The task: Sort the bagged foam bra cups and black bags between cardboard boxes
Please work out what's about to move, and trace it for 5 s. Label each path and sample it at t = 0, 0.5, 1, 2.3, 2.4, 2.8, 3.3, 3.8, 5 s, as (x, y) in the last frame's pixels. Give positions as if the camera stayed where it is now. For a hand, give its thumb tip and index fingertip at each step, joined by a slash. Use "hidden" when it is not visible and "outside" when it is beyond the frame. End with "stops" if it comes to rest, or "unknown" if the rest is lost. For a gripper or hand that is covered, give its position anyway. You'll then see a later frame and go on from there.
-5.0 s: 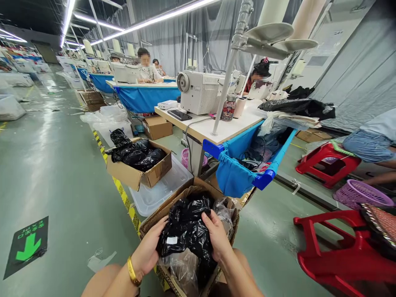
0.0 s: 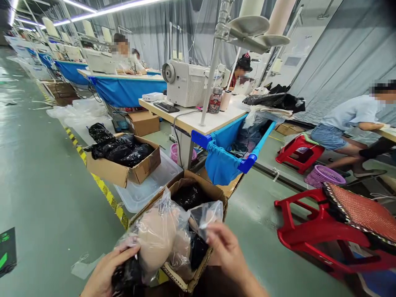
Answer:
large clear bag of beige bra cups: (155, 233) (156, 228) (158, 222) (157, 227) stops
clear bag with black and pale bra cups: (205, 219) (197, 260) (184, 250) (157, 274) (156, 275) (147, 275) (159, 269) (171, 264) (206, 229)
clear bag of beige bra cups: (179, 246) (179, 246) (179, 246) (189, 250) (187, 251) (175, 259) (165, 262) (197, 234) hidden
small black plastic bag: (127, 276) (132, 251) hidden (126, 263) (126, 264) (130, 258) (134, 258) (134, 283) (210, 256)
left hand: (137, 248)/(138, 239) (138, 226)/(120, 211) (149, 260)/(158, 256) (139, 257)/(146, 251) (139, 257)/(146, 251) (138, 257)/(148, 252) (139, 259)/(149, 256) (146, 260)/(156, 251) (219, 253)/(225, 240)
right hand: (210, 234)/(205, 229) outside outside (210, 269)/(202, 267) (209, 275)/(201, 269) outside outside (219, 236)/(219, 220) unknown

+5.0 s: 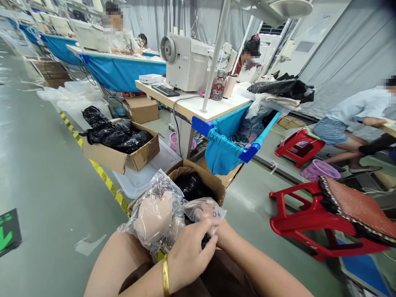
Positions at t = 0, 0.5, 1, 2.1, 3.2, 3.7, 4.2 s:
clear bag with black and pale bra cups: (203, 214) (219, 230) (214, 237) (204, 228) (205, 219) (209, 223) (211, 221)
clear bag of beige bra cups: hidden (192, 217) (180, 210) (205, 198) stops
small black plastic bag: (206, 240) (174, 257) (168, 242) (197, 233) (202, 226) (212, 220) (211, 222)
left hand: (215, 237)/(221, 226) (194, 228)/(193, 209) (179, 205)/(177, 208) (199, 231)/(196, 218) (197, 225)/(195, 231) (202, 224)/(205, 212) (208, 218)/(206, 217)

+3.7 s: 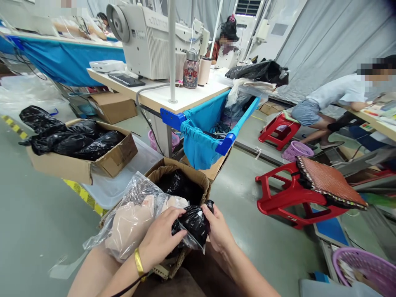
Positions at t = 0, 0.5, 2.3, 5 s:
large clear bag of beige bra cups: (130, 223) (130, 223) (130, 223) (102, 182)
clear bag with black and pale bra cups: (191, 226) (191, 226) (185, 222) (149, 154)
clear bag of beige bra cups: (176, 204) (176, 204) (176, 204) (153, 234)
small black plastic bag: (194, 223) (192, 227) (186, 247) (106, 206)
left hand: (183, 230)/(187, 215) (188, 223)/(187, 221) (195, 240)/(197, 242) (101, 187)/(91, 187)

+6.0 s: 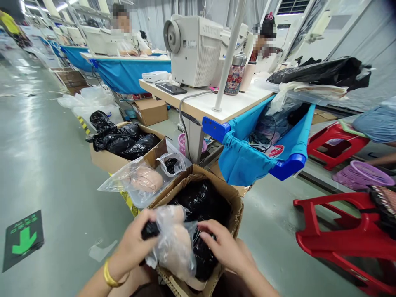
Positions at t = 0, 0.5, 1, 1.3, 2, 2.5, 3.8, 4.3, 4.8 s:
clear bag of beige bra cups: (174, 243) (159, 176) (161, 178) (166, 175) (166, 175) (166, 175) hidden hidden hidden
small black plastic bag: (150, 230) (142, 183) (133, 183) (145, 205) hidden hidden hidden hidden hidden
knotted full black plastic bag: (199, 199) (199, 199) (199, 199) (199, 199) (199, 199) (179, 218) hidden (147, 196) (145, 195)
small clear pouch of beige bra cups: (169, 223) (169, 223) (169, 223) (169, 223) (169, 223) (169, 223) (169, 223) (174, 229) (196, 210)
black plastic bag with white label: (204, 252) (204, 252) (204, 252) (204, 252) (194, 244) (199, 242) stops
left hand: (156, 232)/(154, 227) (149, 166)/(145, 167) (139, 176)/(133, 172) (144, 195)/(151, 189) (203, 261)/(204, 229) (170, 213)/(177, 210) unknown

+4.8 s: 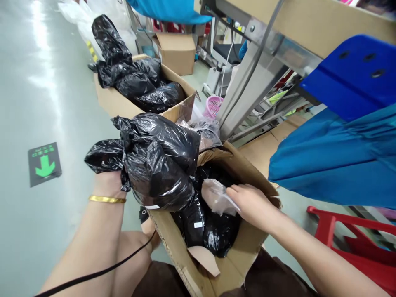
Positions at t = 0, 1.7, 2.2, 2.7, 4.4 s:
small clear pouch of beige bra cups: (218, 196) (224, 176) (224, 176) (224, 176) (225, 172)
black plastic bag with white label: (209, 227) hidden (207, 224) (204, 223) (207, 216)
left hand: (109, 139)/(117, 149) (107, 142)/(111, 147) (108, 131)/(109, 146) (107, 131)/(115, 139) (109, 128)/(110, 140)

